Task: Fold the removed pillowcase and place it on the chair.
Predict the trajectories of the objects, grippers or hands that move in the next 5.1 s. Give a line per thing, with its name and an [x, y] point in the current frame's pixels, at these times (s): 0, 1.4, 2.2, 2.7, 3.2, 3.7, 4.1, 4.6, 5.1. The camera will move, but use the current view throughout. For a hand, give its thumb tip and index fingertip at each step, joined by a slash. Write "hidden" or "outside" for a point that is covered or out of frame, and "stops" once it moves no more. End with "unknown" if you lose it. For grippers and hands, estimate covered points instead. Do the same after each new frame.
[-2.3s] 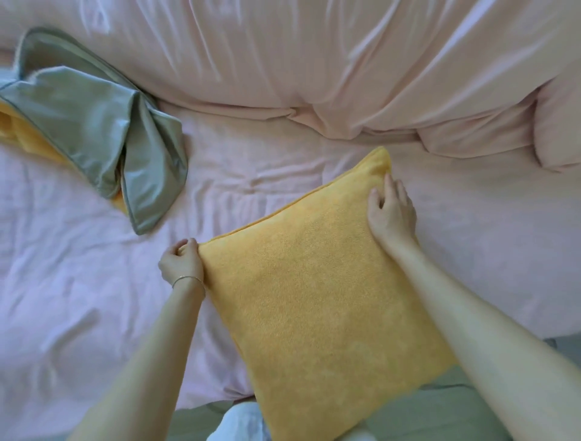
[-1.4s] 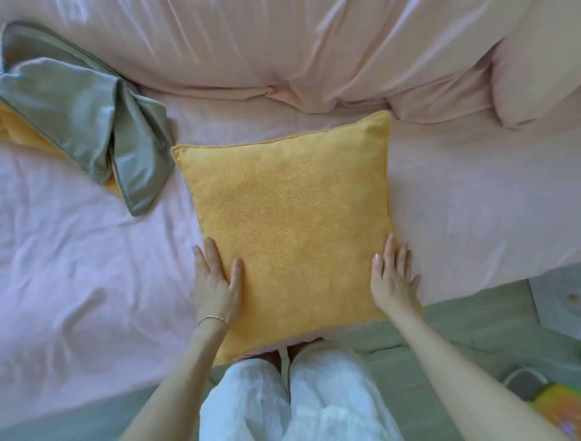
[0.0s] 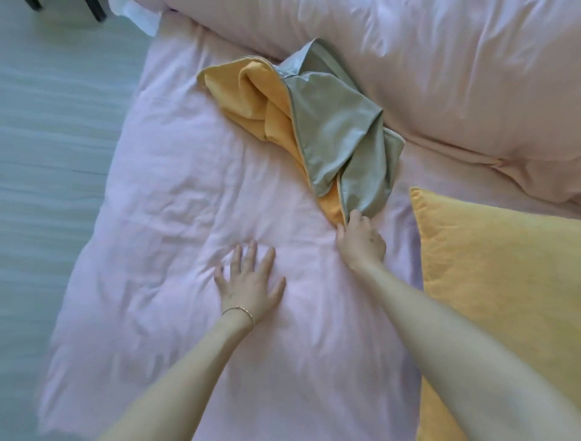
grey and orange pillowcase: [313, 127] hidden hidden hidden hidden [307, 389] [271, 268] [263, 267] hidden

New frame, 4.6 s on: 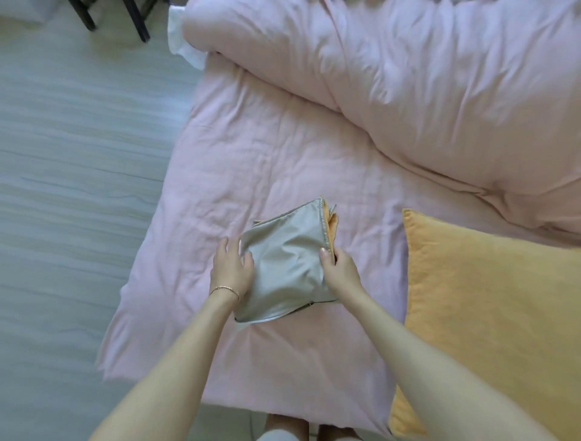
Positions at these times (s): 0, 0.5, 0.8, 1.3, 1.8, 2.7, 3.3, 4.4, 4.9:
grey and orange pillowcase: [286, 262] [245, 424] outside outside hidden outside outside outside outside
left hand: [245, 251]/[239, 235] outside outside outside unknown
right hand: [321, 249]/[321, 260] [281, 391]/[289, 374] outside outside unknown

